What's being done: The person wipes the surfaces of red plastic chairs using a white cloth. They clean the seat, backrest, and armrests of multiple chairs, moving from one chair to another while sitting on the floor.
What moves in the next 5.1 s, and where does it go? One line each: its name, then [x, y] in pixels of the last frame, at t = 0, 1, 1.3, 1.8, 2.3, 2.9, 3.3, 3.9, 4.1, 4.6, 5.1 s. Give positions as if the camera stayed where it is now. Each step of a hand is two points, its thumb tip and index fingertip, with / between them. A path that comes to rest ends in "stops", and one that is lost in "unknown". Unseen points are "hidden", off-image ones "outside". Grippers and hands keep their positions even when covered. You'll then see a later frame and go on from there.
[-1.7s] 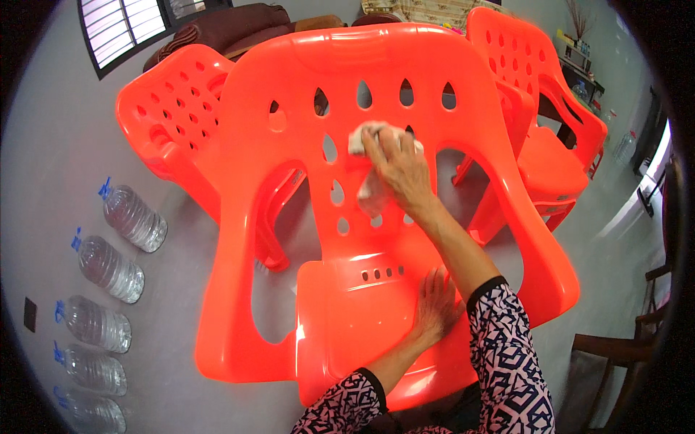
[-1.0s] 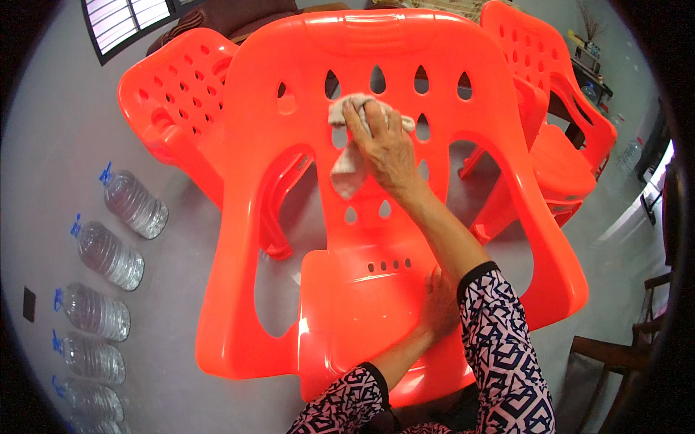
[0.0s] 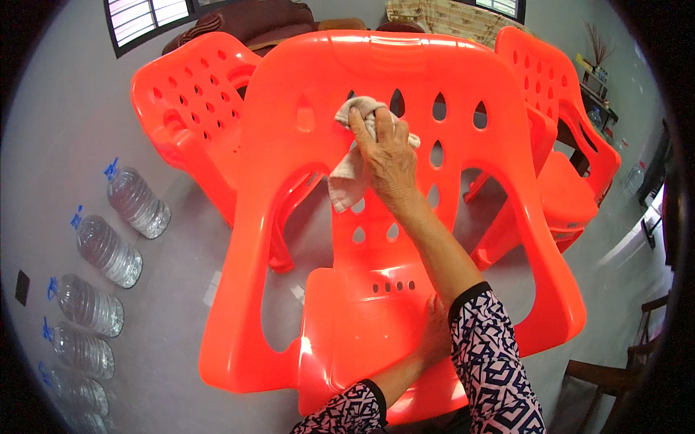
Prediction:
white cloth: [356, 141] [358, 187] [369, 202] [365, 205] [414, 190] [360, 239] [399, 202] [419, 269] [392, 267] [363, 270] [385, 259]
left hand: [468, 329]/[464, 300] [464, 326]/[463, 301] [464, 322]/[462, 297] [466, 325]/[464, 300] [469, 321]/[462, 292] [474, 316]/[462, 286] [463, 321]/[462, 294] [430, 360]/[415, 325] [416, 372]/[404, 336] stops
right hand: [369, 141]/[355, 112] [368, 190]/[356, 162] [376, 211]/[364, 187] [367, 206]/[354, 182] [418, 195]/[423, 166] [364, 245]/[359, 221] [404, 207]/[394, 183] [431, 269]/[430, 258] [399, 266]/[406, 255] [367, 271]/[368, 251] [391, 259]/[392, 236]

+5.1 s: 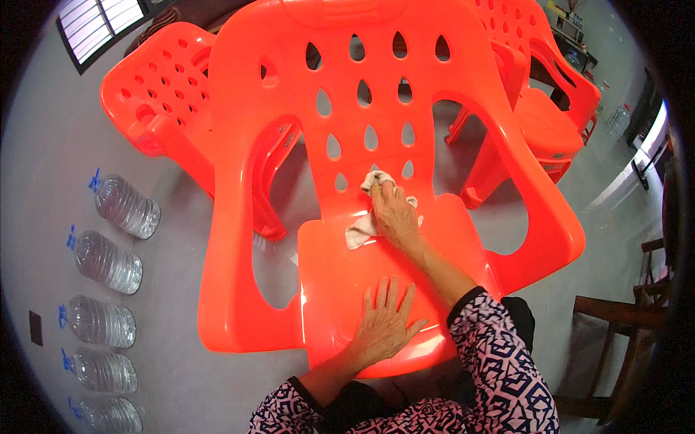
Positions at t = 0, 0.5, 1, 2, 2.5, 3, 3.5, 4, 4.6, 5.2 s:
white cloth: [371, 206] [338, 204] [342, 221] [304, 288] [374, 235] [407, 278] [368, 228] [301, 279] [437, 250] [244, 194]
left hand: [423, 322]/[407, 284] [420, 323]/[404, 289] [423, 318]/[405, 284] [420, 321]/[409, 297] [420, 321]/[409, 286] [406, 317]/[402, 289] [353, 348]/[347, 333] [356, 353]/[329, 317] [354, 355]/[349, 331] [229, 279]/[200, 240]
right hand: [378, 206]/[375, 183] [343, 201]/[342, 176] [348, 213]/[343, 193] [315, 306]/[293, 295] [390, 225]/[385, 205] [411, 291]/[402, 273] [374, 221]/[375, 204] [310, 310]/[297, 289] [436, 267]/[439, 248] [270, 221]/[245, 202]

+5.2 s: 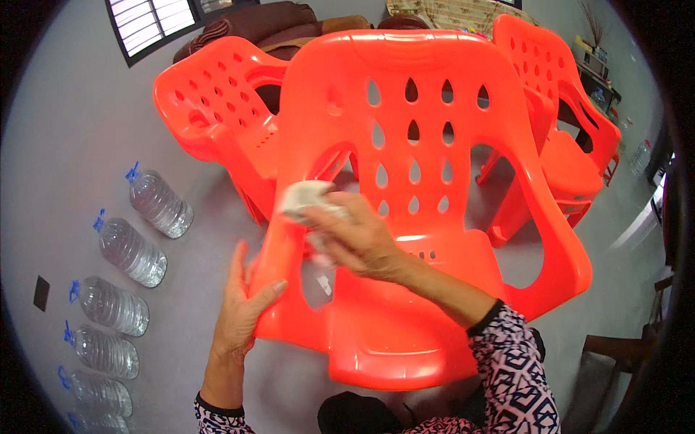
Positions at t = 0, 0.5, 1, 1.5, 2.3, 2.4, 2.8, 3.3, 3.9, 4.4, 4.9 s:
white cloth: [311, 210] [315, 102] [349, 109] [362, 121] [485, 43] [470, 37] [307, 75] [346, 81] [354, 132] [381, 92] [474, 55]
red plastic armchair: [413, 215] [420, 209] [417, 209] [428, 208] [427, 207] [431, 206] [425, 208] [426, 206] [425, 208] [423, 208] [418, 206]
left hand: [289, 285]/[258, 246] [304, 300]/[279, 250] [304, 308]/[275, 257] [313, 307]/[280, 256] [316, 309]/[290, 258] [315, 311]/[288, 258] [318, 313]/[287, 259] [317, 310]/[287, 259] [312, 305]/[286, 255] [308, 305]/[282, 256] [299, 306]/[277, 255]
right hand: [329, 238]/[313, 218] [325, 124]/[314, 100] [363, 133]/[350, 111] [355, 116]/[348, 101] [473, 36]/[483, 24] [455, 43]/[466, 27] [308, 94]/[294, 74] [354, 100]/[346, 73] [360, 140]/[352, 117] [385, 102]/[385, 77] [480, 64]/[488, 37]

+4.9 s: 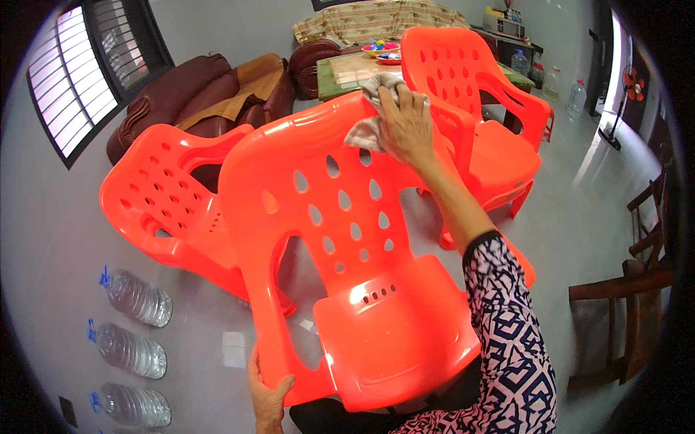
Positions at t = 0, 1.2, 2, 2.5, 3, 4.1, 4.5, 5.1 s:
white cloth: [380, 109] [344, 119] [311, 216] [254, 279] [296, 390] [492, 266] [484, 261] [657, 209]
red plastic armchair: [365, 254] [330, 262] [289, 282] [288, 295] [319, 284] [391, 199] [387, 203] [573, 47]
left hand: [296, 375]/[264, 341] [302, 374]/[265, 341] [305, 372]/[270, 339] [308, 369]/[270, 336] [236, 358]/[268, 334] [292, 365]/[276, 346] [294, 363]/[281, 347] [392, 344]/[370, 312]
right hand: [388, 115]/[390, 85] [338, 150]/[336, 123] [305, 213]/[303, 186] [274, 287]/[251, 285] [316, 408]/[299, 411] [485, 256]/[494, 222] [484, 253]/[491, 248] [654, 187]/[653, 190]

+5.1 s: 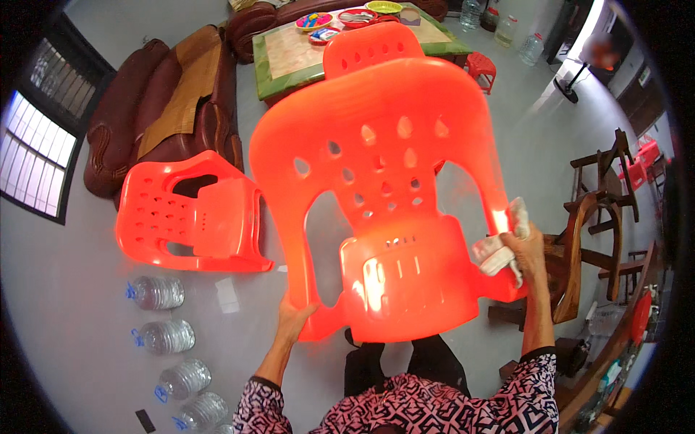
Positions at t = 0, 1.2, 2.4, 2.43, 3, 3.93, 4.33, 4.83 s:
white cloth: [504, 247] [568, 172] [531, 177] [529, 177] [508, 178] [357, 154] [316, 164] [322, 187]
red plastic armchair: [391, 210] [480, 101] [425, 161] [426, 161] [381, 171] [420, 120] stops
red plastic armchair: [195, 217] [195, 217] [195, 217] [195, 217] [195, 217] [195, 217] [267, 224] [284, 240]
left hand: [317, 304]/[309, 289] [398, 231]/[374, 217] [362, 233]/[344, 224] [362, 232]/[344, 222] [373, 230]/[359, 218] [311, 281]/[307, 281] [306, 303]/[296, 311] [314, 315]/[307, 318]
right hand: [505, 234]/[512, 230] [574, 159]/[575, 146] [536, 168]/[539, 162] [535, 168]/[539, 162] [509, 159]/[508, 150] [348, 144]/[351, 138] [309, 158]/[311, 146] [325, 196]/[319, 171]

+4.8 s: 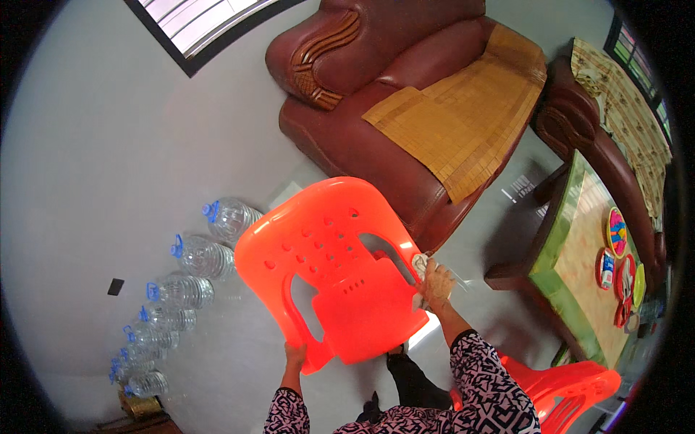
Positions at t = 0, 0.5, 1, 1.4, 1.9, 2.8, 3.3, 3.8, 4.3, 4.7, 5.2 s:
white cloth: [422, 277] [434, 282] [450, 302] [464, 305] [485, 330] [492, 308] [483, 329] [507, 295] [433, 319] [439, 290] [448, 343]
red plastic armchair: [343, 273] [350, 273] [358, 267] [354, 254] [375, 256] [400, 233] [404, 265] [403, 265] [415, 256] stops
left hand: [307, 343]/[296, 336] [304, 337]/[298, 335] [292, 324]/[285, 319] [269, 315]/[263, 308] [264, 318]/[261, 308] [313, 290]/[308, 284] [321, 301]/[314, 297] [316, 305]/[300, 273] [333, 319]/[334, 311] [324, 329]/[331, 319] [377, 382]/[392, 339]
right hand: [417, 285]/[433, 262] [426, 275]/[442, 261] [447, 292]/[464, 281] [460, 291]/[481, 280] [486, 317]/[500, 310] [494, 295]/[507, 285] [486, 315]/[495, 310] [504, 303]/[520, 286] [427, 334]/[433, 319] [434, 297]/[440, 286] [441, 354]/[454, 340]

